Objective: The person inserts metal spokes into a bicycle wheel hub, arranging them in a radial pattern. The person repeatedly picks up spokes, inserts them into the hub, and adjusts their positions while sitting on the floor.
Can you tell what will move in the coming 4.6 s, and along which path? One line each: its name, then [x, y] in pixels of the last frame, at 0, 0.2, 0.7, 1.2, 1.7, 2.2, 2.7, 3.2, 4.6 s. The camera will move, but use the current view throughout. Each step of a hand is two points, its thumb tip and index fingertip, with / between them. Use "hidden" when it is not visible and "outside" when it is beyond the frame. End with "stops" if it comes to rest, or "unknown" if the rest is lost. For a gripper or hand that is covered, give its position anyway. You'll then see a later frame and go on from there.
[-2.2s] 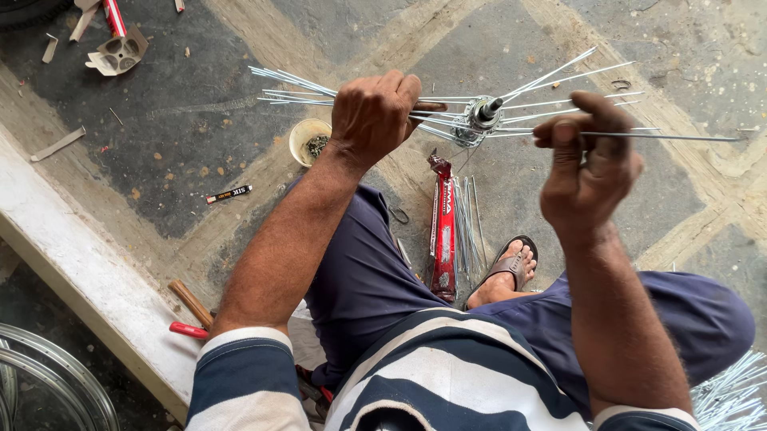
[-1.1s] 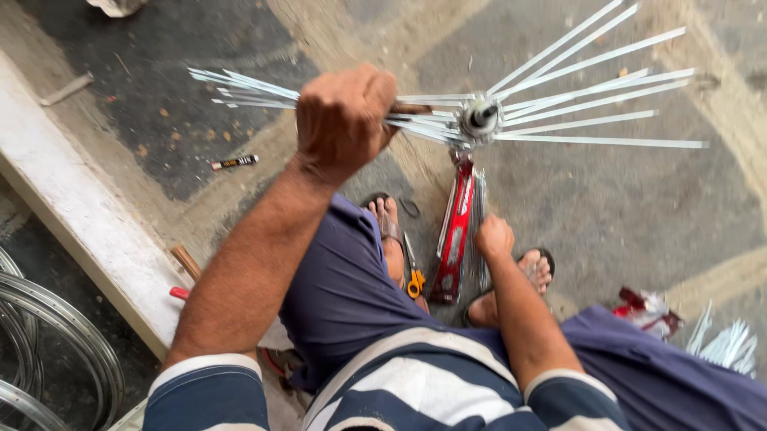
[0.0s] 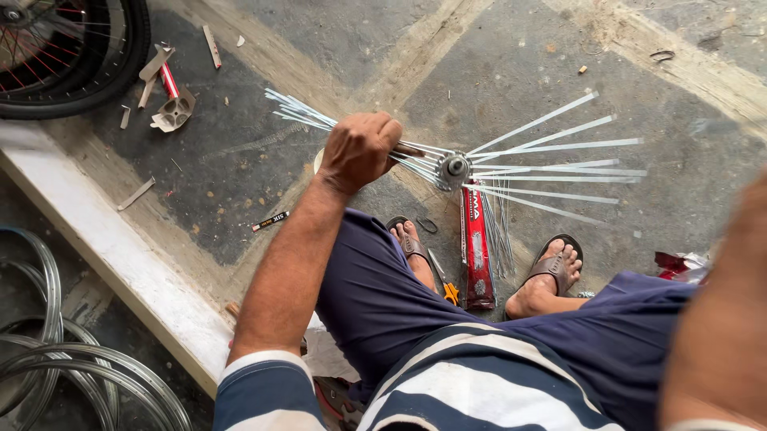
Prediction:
bicycle wheel hub with spokes: [453, 170] [450, 181] [440, 191] [441, 189] [436, 187] [429, 193] [431, 196] [434, 194] [460, 187]
bunch of metal spokes: [633, 141] [712, 90] [619, 96] [595, 144] [468, 212] [497, 167] [473, 168] [474, 162] [567, 147]
left hand: [403, 132]/[387, 140] [405, 142]/[388, 143] [404, 158]/[390, 145] [407, 157]/[389, 143] [408, 160]/[385, 143] [405, 156]/[384, 145] [404, 162]/[387, 147] [413, 164]/[384, 148] [421, 142]/[393, 144]
right hand: [615, 129]/[613, 128] [673, 106]/[668, 101] [556, 119]/[561, 115] [527, 147]/[515, 144] [481, 175]/[462, 163] [469, 173]/[471, 166] [453, 173]/[463, 170] [453, 170]/[464, 164] [518, 150]/[514, 164]

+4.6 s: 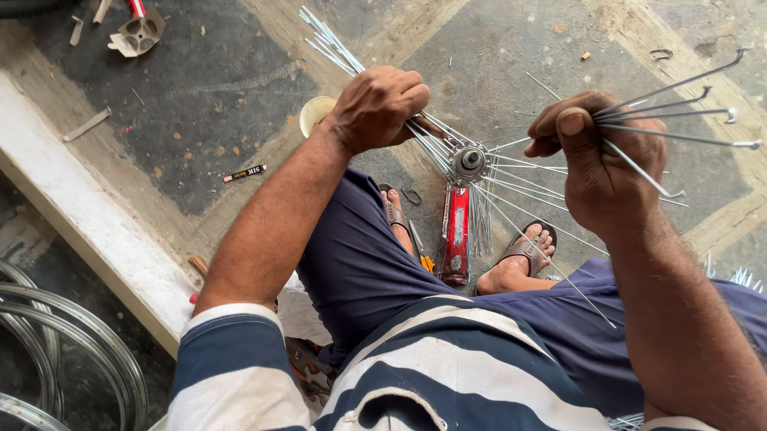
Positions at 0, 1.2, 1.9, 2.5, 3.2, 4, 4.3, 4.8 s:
bicycle wheel hub with spokes: [469, 164] [473, 153] [477, 145] [478, 145] [474, 145] [463, 135] [461, 134] [464, 127]
bunch of metal spokes: [611, 120] [663, 111] [672, 115] [661, 105] [661, 149] [642, 121] [533, 114] hidden
left hand: [436, 113]/[407, 110] [448, 119]/[413, 102] [450, 120]/[412, 100] [447, 113]/[412, 99] [444, 118]/[405, 105] [434, 98]/[396, 95] [439, 106]/[397, 92] [432, 69]/[397, 72]
right hand: [565, 116]/[548, 136] [636, 109]/[627, 100] [670, 106]/[625, 124] [619, 91]/[607, 85] [592, 105]/[575, 101] [585, 121]/[550, 138] [496, 124]/[503, 122] [621, 114]/[638, 101]

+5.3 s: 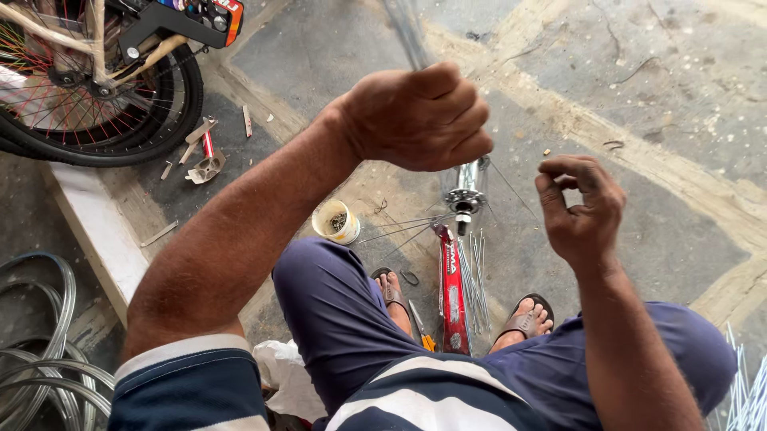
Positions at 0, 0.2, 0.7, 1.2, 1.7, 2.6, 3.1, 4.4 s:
bicycle wheel hub with spokes: [466, 192] [479, 192] [496, 177] [469, 177] [465, 203] [405, 197] [405, 198] [411, 202]
bunch of metal spokes: hidden hidden hidden hidden hidden [481, 298] [478, 301] [525, 262]
left hand: [493, 138]/[442, 134] [527, 136]/[471, 125] [545, 82]/[484, 84] [426, 173]/[406, 164] [481, 239]/[478, 197] [427, 180]/[412, 184] [425, 176]/[412, 184] [424, 166]/[410, 178]
right hand: [542, 173]/[545, 166] [540, 176]/[528, 149] [494, 256]/[452, 209] [592, 187]/[593, 194] [543, 164]/[554, 177] [470, 317]/[499, 313] [478, 311]/[482, 306] [522, 246]/[521, 249]

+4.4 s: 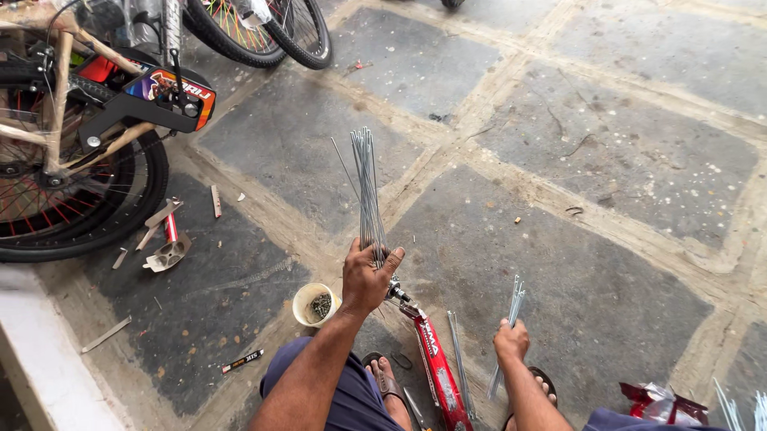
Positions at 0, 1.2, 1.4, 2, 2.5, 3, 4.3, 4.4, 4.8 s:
bicycle wheel hub with spokes: [391, 289] [393, 301] [393, 297] [418, 299] [429, 314] [428, 312] [429, 301] stops
bunch of metal spokes: [509, 329] [517, 333] [533, 312] [595, 286] [530, 274] [523, 285] [491, 280] [473, 287] [532, 255]
left hand: [400, 251]/[387, 263] [405, 264]/[393, 277] [403, 261]/[388, 272] [414, 257]/[414, 269] [416, 264]/[424, 277] [417, 263]/[422, 277] [405, 253]/[418, 267] stops
right hand: [504, 313]/[502, 315] [507, 341]/[508, 349] [523, 310]/[521, 312] [581, 274]/[588, 279] [493, 280]/[489, 284] [470, 285]/[470, 291] [455, 286]/[456, 284] [448, 292]/[450, 294] [506, 269]/[503, 267]

